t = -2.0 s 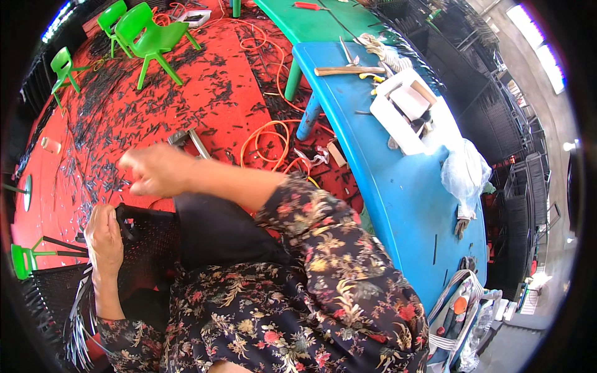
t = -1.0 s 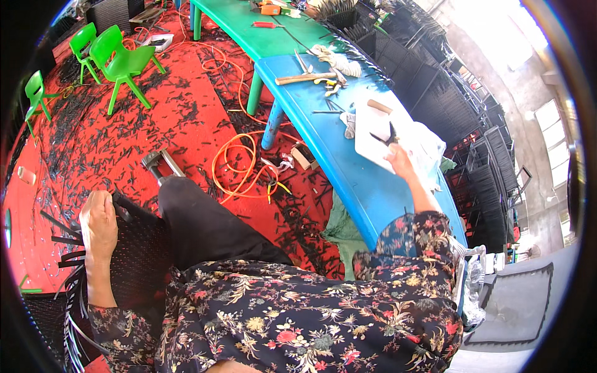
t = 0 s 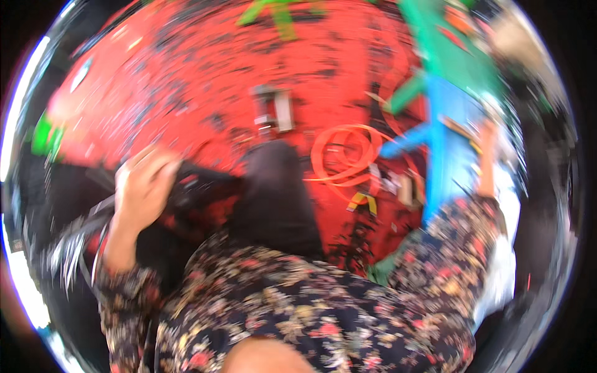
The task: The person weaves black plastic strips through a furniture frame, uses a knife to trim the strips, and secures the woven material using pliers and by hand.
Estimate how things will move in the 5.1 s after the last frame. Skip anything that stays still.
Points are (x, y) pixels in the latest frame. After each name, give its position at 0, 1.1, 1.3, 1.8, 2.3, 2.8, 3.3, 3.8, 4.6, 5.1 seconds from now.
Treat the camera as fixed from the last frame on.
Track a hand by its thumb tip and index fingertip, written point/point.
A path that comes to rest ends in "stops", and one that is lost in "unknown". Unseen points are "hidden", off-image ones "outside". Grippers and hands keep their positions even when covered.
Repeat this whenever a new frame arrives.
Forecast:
black woven rattan furniture frame: (93, 200) (113, 196) (123, 190) (121, 188) (122, 190) (120, 189) (112, 191) (112, 186) (108, 181) (108, 183)
curved metal weaving knife: hidden (313, 120) (261, 145) (289, 139) (291, 160) (285, 146) (288, 123) (285, 128) (246, 129) (256, 125)
left hand: (172, 162)/(174, 160) (216, 146)/(217, 145) (225, 141)/(226, 142) (229, 137)/(228, 139) (223, 131)/(220, 136) (216, 129)/(217, 131) (220, 126)/(224, 121) (216, 128)/(220, 105) stops
right hand: (470, 133)/(470, 136) (275, 162)/(283, 165) (238, 172)/(245, 176) (270, 167)/(268, 144) (297, 180)/(285, 163) (290, 160)/(269, 137) (286, 132)/(264, 121) (288, 136)/(265, 118) (227, 154)/(243, 129) (236, 151)/(243, 129)

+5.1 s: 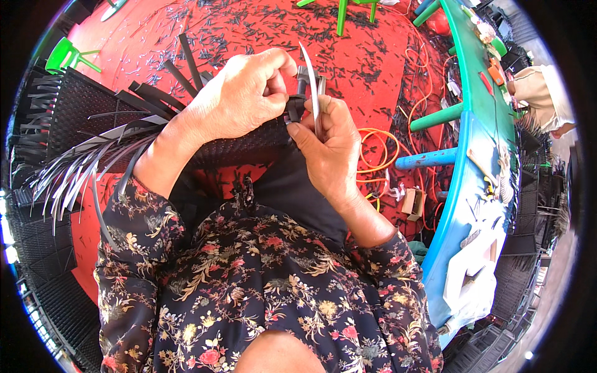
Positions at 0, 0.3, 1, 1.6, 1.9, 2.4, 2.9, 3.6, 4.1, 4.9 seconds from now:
black woven rattan furniture frame: (131, 121) (130, 122) (137, 120) (133, 120) (133, 123) (132, 125) (130, 131) (127, 135) (129, 132) (129, 130)
curved metal weaving knife: (316, 107) (335, 138) (315, 145) (304, 133) (297, 135) (290, 133) (292, 132) (294, 145) stops
left hand: (277, 93)/(288, 76) (273, 94)/(286, 77) (280, 87)/(288, 74) (277, 88)/(285, 76) (270, 90)/(280, 80) (270, 89)/(275, 79) (267, 92)/(272, 80) (275, 92)/(278, 84) (276, 93)/(280, 83) (287, 91)/(291, 89)
right hand: (291, 126)/(305, 106) (332, 159)/(338, 121) (317, 165)/(316, 126) (298, 147)/(309, 125) (291, 150)/(303, 129) (282, 145)/(297, 125) (286, 146)/(300, 128) (285, 149)/(289, 130) (279, 143)/(285, 128) (281, 131)/(291, 124)

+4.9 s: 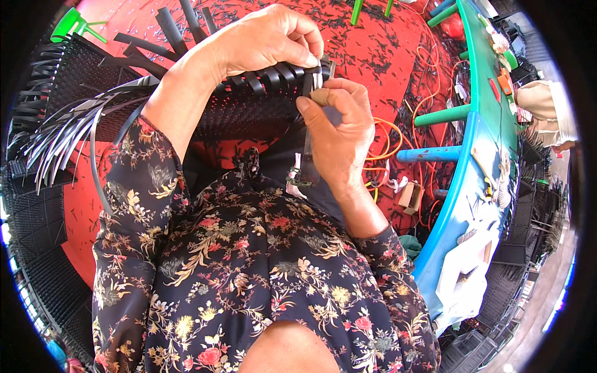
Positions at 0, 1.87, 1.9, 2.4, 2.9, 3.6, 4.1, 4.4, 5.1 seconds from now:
black woven rattan furniture frame: (131, 89) (136, 82) (135, 82) (132, 84) (131, 84) (131, 86) (127, 82) (121, 83) (115, 79)
curved metal weaving knife: (312, 117) (316, 103) (316, 103) (317, 103) (312, 106) (312, 111) (312, 109) (308, 114) (310, 105)
left hand: (312, 63)/(316, 61) (306, 63)/(309, 63) (306, 63)/(308, 63) (302, 64)/(306, 63) (300, 66)/(304, 65) (304, 68)/(304, 71) (303, 68)/(307, 66) (301, 69)/(308, 58) (299, 63)/(319, 41)
right hand: (301, 103)/(313, 97) (298, 113)/(308, 110) (298, 113)/(307, 110) (300, 112)/(307, 107) (293, 116)/(303, 112) (291, 121)/(301, 118) (293, 124)/(302, 121) (292, 125)/(300, 122) (293, 117)/(303, 114)

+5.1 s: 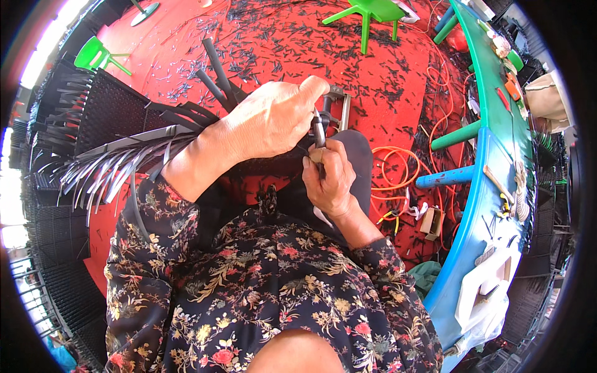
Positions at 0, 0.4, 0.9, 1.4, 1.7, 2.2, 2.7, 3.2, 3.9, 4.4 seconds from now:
black woven rattan furniture frame: (149, 126) (153, 125) (154, 127) (156, 124) (159, 124) (160, 126) (159, 127) (160, 130) (158, 134) (162, 130)
curved metal weaving knife: (320, 147) (319, 146) (315, 162) (318, 169) (340, 159) (325, 185) (320, 191) (318, 192) (332, 176) (331, 174)
left hand: (305, 111)/(320, 89) (305, 109)/(312, 95) (309, 116)/(316, 107) (305, 117)/(305, 114) (307, 116)/(306, 114) (308, 117)/(307, 116) (309, 118)/(307, 116) (311, 119)/(308, 118) (309, 125)/(307, 123) (308, 120)/(305, 119)
right hand: (306, 158)/(313, 156) (303, 155)/(311, 152) (300, 177)/(308, 171) (307, 188)/(309, 182) (312, 176)/(318, 173) (315, 154)/(319, 153) (318, 147)/(322, 153) (314, 147)/(318, 154) (318, 151)/(323, 153) (316, 152)/(323, 152)

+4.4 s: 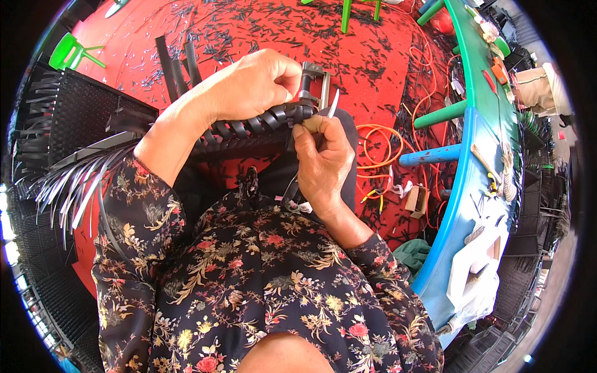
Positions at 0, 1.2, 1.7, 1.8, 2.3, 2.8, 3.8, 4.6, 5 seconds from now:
black woven rattan furniture frame: (131, 119) (129, 127) (129, 125) (128, 127) (129, 121) (134, 118) (143, 123) (182, 135) (183, 137)
curved metal weaving knife: (312, 154) (314, 148) (321, 148) (320, 149) (306, 165) (313, 152) (313, 140) (303, 148) (303, 147)
left hand: (286, 97)/(282, 96) (287, 105)/(285, 104) (291, 105)/(285, 104) (290, 104)/(285, 103) (289, 94)/(289, 94) (298, 82)/(287, 87) (269, 48)/(272, 56) (288, 59)/(271, 70) (278, 56)/(260, 64)
right hand: (296, 131)/(303, 131) (294, 140)/(300, 144) (297, 131)/(306, 135) (298, 128)/(307, 131) (294, 112)/(299, 128) (310, 116)/(313, 104) (286, 133)/(290, 111) (280, 124)/(290, 98) (288, 129)/(294, 112)

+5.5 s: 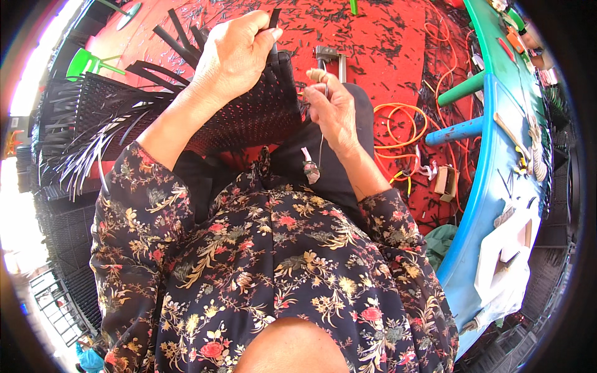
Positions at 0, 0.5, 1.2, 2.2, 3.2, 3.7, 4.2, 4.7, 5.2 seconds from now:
black woven rattan furniture frame: (205, 126) (154, 110) (135, 130) (169, 169) (185, 173) (188, 166) stops
curved metal weaving knife: (324, 121) (315, 99) (302, 136) (283, 179) (315, 188) (315, 172) (314, 181) (322, 183) (292, 167)
left hand: (279, 31)/(259, 40) (263, 26)/(253, 42) (254, 99)/(238, 117) (247, 204)/(239, 199) (275, 198)/(269, 194) (281, 187)/(270, 185) (278, 192)/(269, 191) (272, 187)/(265, 189) (269, 176)/(265, 182)
right hand: (305, 92)/(307, 79) (266, 85)/(281, 52) (285, 134)/(278, 126) (259, 224)/(252, 184) (293, 190)/(295, 168) (282, 182)/(282, 152) (283, 189)/(281, 157) (301, 174)/(298, 165) (263, 170)/(269, 171)

